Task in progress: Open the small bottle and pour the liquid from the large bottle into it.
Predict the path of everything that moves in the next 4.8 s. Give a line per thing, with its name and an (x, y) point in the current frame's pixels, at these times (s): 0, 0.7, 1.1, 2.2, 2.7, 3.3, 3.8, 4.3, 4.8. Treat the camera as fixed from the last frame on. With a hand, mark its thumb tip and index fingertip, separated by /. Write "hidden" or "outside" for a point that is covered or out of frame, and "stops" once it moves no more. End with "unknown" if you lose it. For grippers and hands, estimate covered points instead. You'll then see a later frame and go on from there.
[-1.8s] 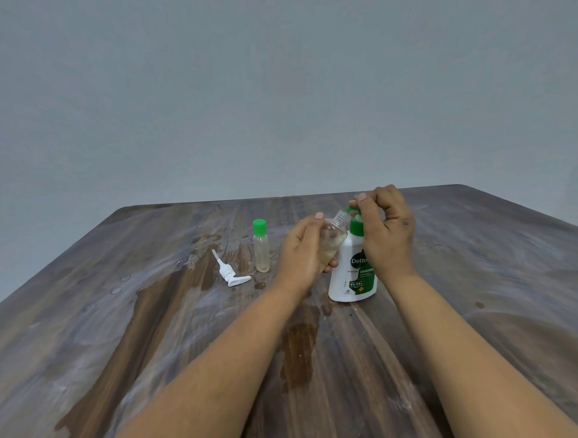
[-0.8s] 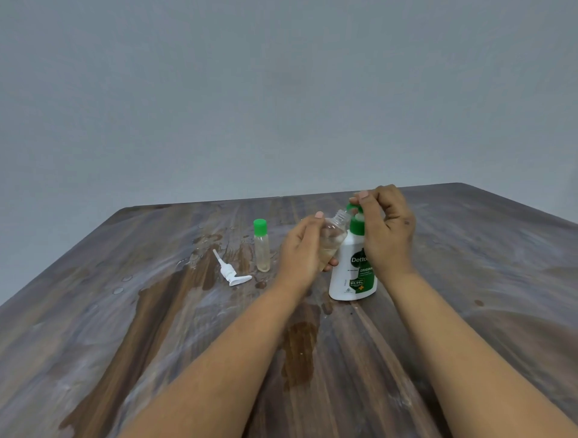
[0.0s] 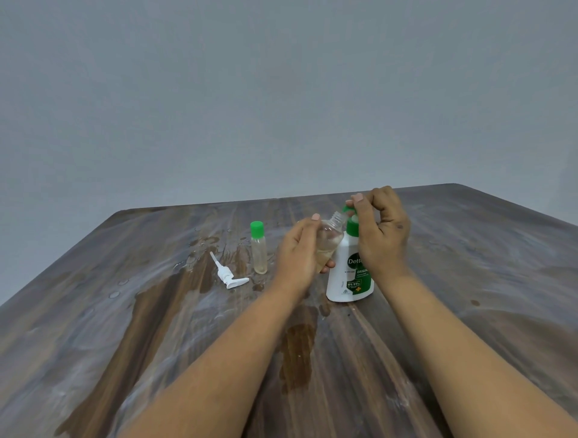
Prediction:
right hand: (360, 193)/(348, 206) (363, 192)/(353, 205) (362, 193)/(350, 206) (365, 191)/(350, 203) (366, 190)/(350, 202) (368, 188)/(354, 199) (369, 188)/(354, 198) (366, 190)/(352, 201) (369, 186)/(353, 199)

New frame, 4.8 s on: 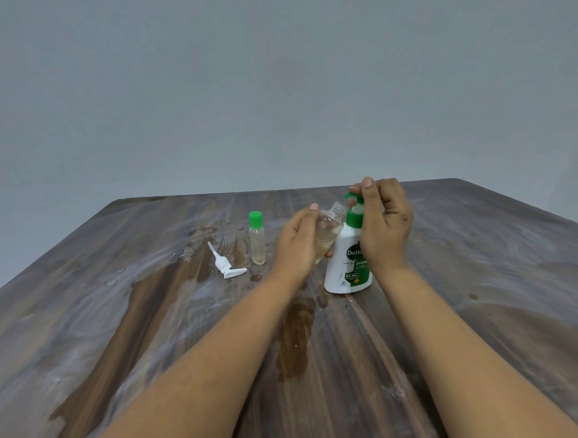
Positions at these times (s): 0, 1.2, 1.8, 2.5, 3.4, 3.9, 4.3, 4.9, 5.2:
right hand: (369, 175)/(353, 189) (366, 177)/(351, 190) (362, 179)/(349, 192) (361, 183)/(349, 198) (364, 177)/(349, 191) (365, 179)/(350, 192) (367, 178)/(353, 189) (367, 175)/(351, 187) (361, 179)/(349, 195)

